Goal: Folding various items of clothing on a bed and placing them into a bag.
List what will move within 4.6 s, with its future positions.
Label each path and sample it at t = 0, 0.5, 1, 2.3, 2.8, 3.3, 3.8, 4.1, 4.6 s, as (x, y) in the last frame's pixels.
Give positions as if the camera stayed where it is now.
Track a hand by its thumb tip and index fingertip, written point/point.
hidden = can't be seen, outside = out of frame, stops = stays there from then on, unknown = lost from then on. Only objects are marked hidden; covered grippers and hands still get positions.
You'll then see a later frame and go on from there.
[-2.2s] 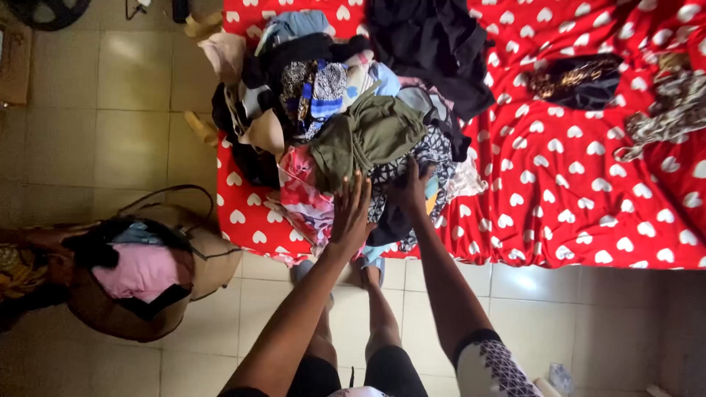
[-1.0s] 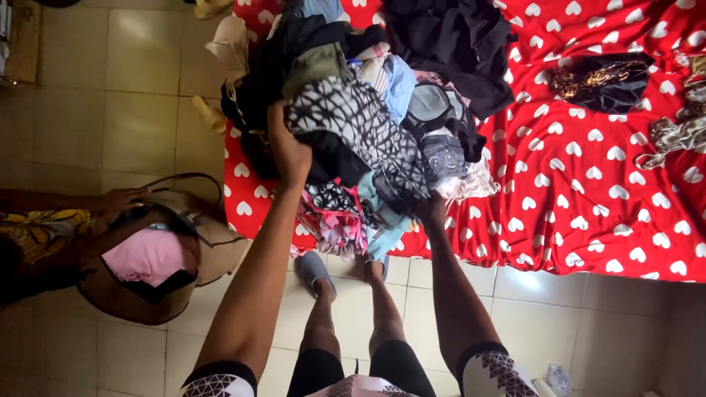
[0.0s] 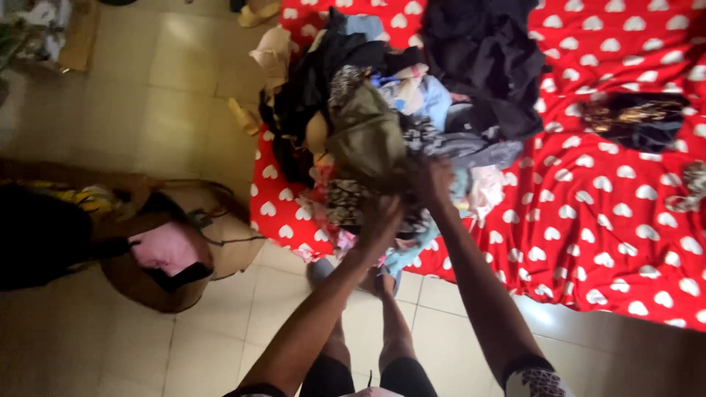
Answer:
olive green garment: (367, 141) (396, 131) (449, 184) (451, 313) (428, 336) (448, 330) (469, 319) outside (447, 387)
left hand: (398, 225)/(405, 201) (401, 210)/(412, 199) (435, 164)/(410, 138) (368, 290)/(364, 279) (354, 308)/(379, 284) (373, 280)/(368, 262) (461, 287)/(444, 252) (450, 378)/(478, 346) (449, 396)/(459, 342)
right hand: (394, 168)/(418, 148) (427, 116)/(422, 111) (481, 197)/(485, 169) (531, 313)/(550, 297) (515, 349)/(526, 336) (543, 351)/(562, 342) (513, 311)/(500, 294) outside/(457, 352) (524, 357)/(505, 325)

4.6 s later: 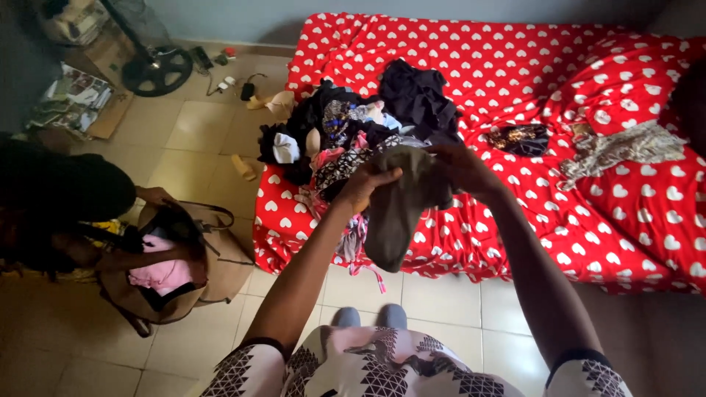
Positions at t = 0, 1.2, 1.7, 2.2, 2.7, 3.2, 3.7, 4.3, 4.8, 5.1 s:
olive green garment: (402, 204) (395, 224) (394, 203) (405, 194) (406, 206) (422, 203) (398, 207) (411, 208) (403, 213) (386, 210)
left hand: (398, 175)/(402, 160) (375, 194)/(392, 193) (379, 179)/(380, 186) (393, 175)/(391, 177) (407, 181)/(401, 180) (388, 182)/(401, 184) (359, 182)/(404, 182) (366, 181)/(404, 181) (400, 200)/(400, 188) (391, 200)/(394, 200)
right hand: (438, 168)/(426, 157) (434, 172)/(436, 164) (418, 199)/(412, 202) (446, 175)/(431, 171) (417, 206)/(433, 153) (420, 196)/(421, 194) (403, 199)/(423, 186) (422, 201)/(412, 199) (413, 192)/(427, 180) (396, 202)/(404, 176)

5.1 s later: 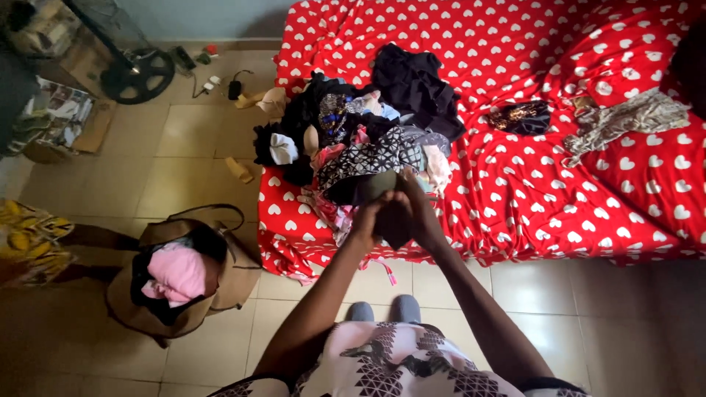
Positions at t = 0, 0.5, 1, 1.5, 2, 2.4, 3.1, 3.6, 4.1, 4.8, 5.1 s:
olive green garment: (388, 207) (387, 180) (394, 189) (495, 209) (538, 221) (547, 218) (533, 229) stops
black-and-white patterned garment: (370, 158) (370, 158) (370, 158) (370, 158) (370, 158) (370, 158) (370, 158) (369, 179) (378, 121) (350, 168) (340, 192)
black garment with rhinestones: (344, 191) (344, 191) (344, 191) (344, 191) (344, 191) (344, 191) (364, 192) (377, 194) (371, 179) (344, 233) (352, 228)
left hand: (393, 197)/(396, 197) (334, 175)/(366, 174) (377, 163)/(399, 174) (489, 203)/(471, 191) (520, 227)/(512, 216) (536, 238)/(529, 228) (481, 197)/(485, 169) (375, 171)/(372, 169) (358, 51)/(359, 49) (324, 80)/(323, 91) (310, 133)/(311, 138)
right hand: (398, 199)/(405, 173) (402, 174)/(394, 173) (405, 180)/(400, 175) (513, 200)/(504, 198) (551, 219)/(553, 218) (551, 220)/(564, 208) (487, 198)/(500, 179) (389, 173)/(383, 164) (386, 100)/(397, 92) (342, 238)/(345, 207) (354, 198)/(358, 195)

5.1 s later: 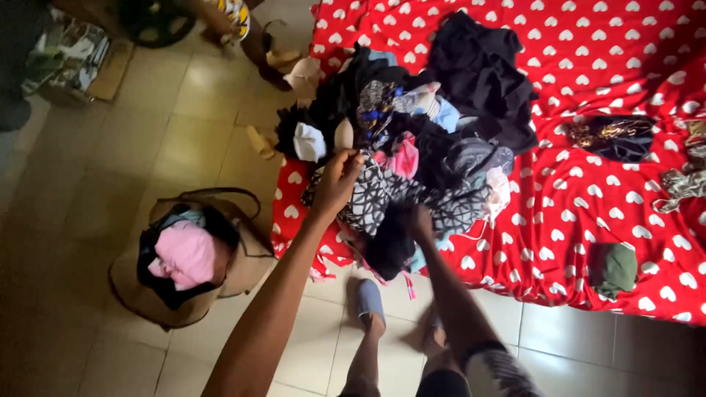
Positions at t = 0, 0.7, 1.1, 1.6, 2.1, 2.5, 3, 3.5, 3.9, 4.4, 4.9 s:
black-and-white patterned garment: (381, 196) (363, 147) (388, 158) stops
black garment with rhinestones: (392, 243) (430, 154) (471, 148) (456, 214) (474, 216) (516, 244) (597, 249) (640, 268) (605, 247) (525, 235) (572, 239)
left hand: (362, 157)/(362, 159) (337, 144)/(327, 128) (413, 140)/(396, 141) (435, 148)/(461, 143) (435, 158)/(442, 138) (443, 163)/(459, 168) (518, 154)/(498, 143) (641, 249)/(625, 244) (686, 216)/outside (509, 211)/(504, 200) (506, 224)/(489, 202)
right hand: (400, 214)/(405, 209) (459, 129)/(464, 121) (495, 91)/(496, 76) (525, 245)/(502, 220) (538, 215)/(527, 189) (640, 215)/(626, 199) outside outside (572, 234)/(556, 218) (578, 243)/(561, 231) (665, 213)/(649, 192)

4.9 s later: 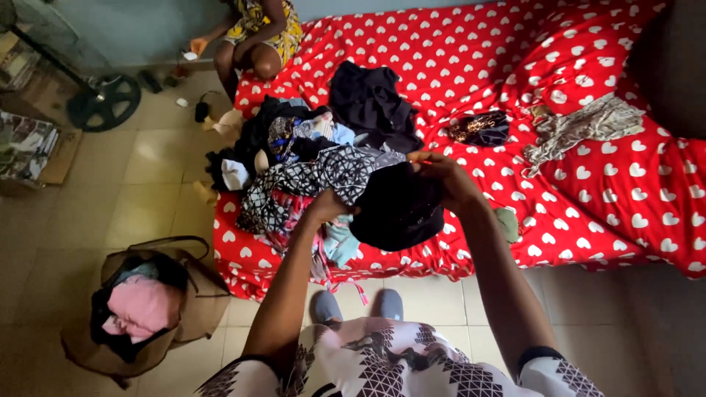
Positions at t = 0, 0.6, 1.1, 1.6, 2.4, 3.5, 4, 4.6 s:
black garment with rhinestones: (397, 207) (370, 174) (369, 180) (410, 181) (431, 218) (408, 186) (404, 217) (403, 209)
left hand: (358, 208)/(349, 195) (340, 138)/(358, 140) (352, 154)/(335, 140) (402, 167)/(408, 156) (440, 158)/(443, 150) (375, 167)/(368, 155) (373, 162)/(367, 158) (350, 166)/(353, 160)
right hand: (423, 168)/(412, 156) (433, 155)/(430, 146) (427, 130)/(413, 132) (449, 89)/(457, 77) (466, 170)/(467, 164) (466, 180)/(470, 160) (460, 192)/(472, 169) (470, 169)/(475, 167)

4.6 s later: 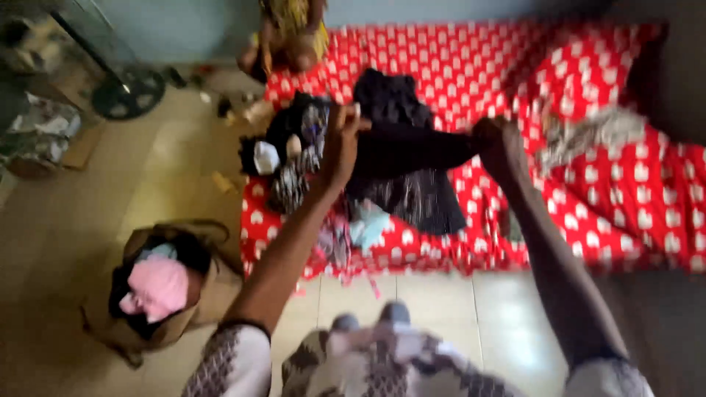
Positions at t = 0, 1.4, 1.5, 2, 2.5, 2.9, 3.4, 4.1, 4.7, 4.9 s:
black garment with rhinestones: (410, 171) (389, 190) (385, 190) (395, 173) (406, 156) (411, 164) (411, 189) (422, 171) (408, 165) (415, 192)
left hand: (364, 126)/(368, 119) (340, 128)/(343, 112) (342, 127)/(344, 105) (346, 106)/(346, 97) (353, 111)/(359, 101) (354, 111)/(359, 100) (423, 120)/(414, 119) (409, 134)/(404, 122) (390, 138)/(398, 137) (392, 164)/(399, 165)
right hand: (473, 137)/(478, 135) (450, 152)/(456, 141) (447, 155)/(447, 140) (449, 134)/(456, 120) (468, 115)/(486, 111) (490, 120)/(488, 112) (432, 133)/(437, 112) (440, 145)/(449, 106) (433, 165)/(430, 162) (438, 160)/(431, 151)

